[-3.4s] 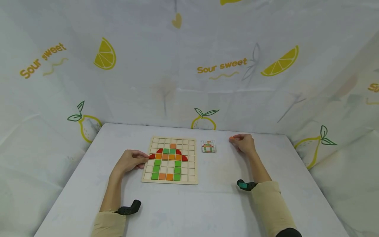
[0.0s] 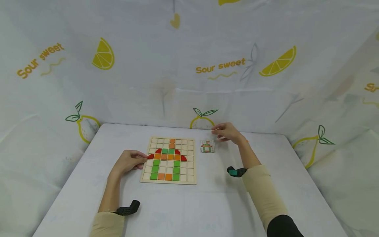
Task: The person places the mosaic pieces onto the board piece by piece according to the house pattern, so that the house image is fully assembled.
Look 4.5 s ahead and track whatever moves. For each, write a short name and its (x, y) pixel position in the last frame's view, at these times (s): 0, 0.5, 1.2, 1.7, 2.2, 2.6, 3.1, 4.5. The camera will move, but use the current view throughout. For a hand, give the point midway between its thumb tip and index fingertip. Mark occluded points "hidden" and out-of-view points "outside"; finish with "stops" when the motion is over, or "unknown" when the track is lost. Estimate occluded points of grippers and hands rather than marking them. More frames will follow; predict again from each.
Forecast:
round orange mosaic piece: (246, 142) (245, 142) (245, 142) (245, 142) (244, 141) (239, 137) (221, 132) (179, 141)
right hand: (217, 131) (246, 137) (250, 141) (251, 141) (250, 142) (245, 138) (225, 133) (182, 142)

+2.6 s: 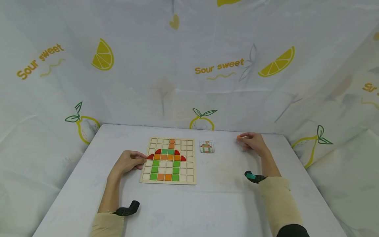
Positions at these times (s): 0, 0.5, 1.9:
round orange mosaic piece: (239, 138) (220, 132) (178, 141)
right hand: (244, 138) (225, 133) (182, 142)

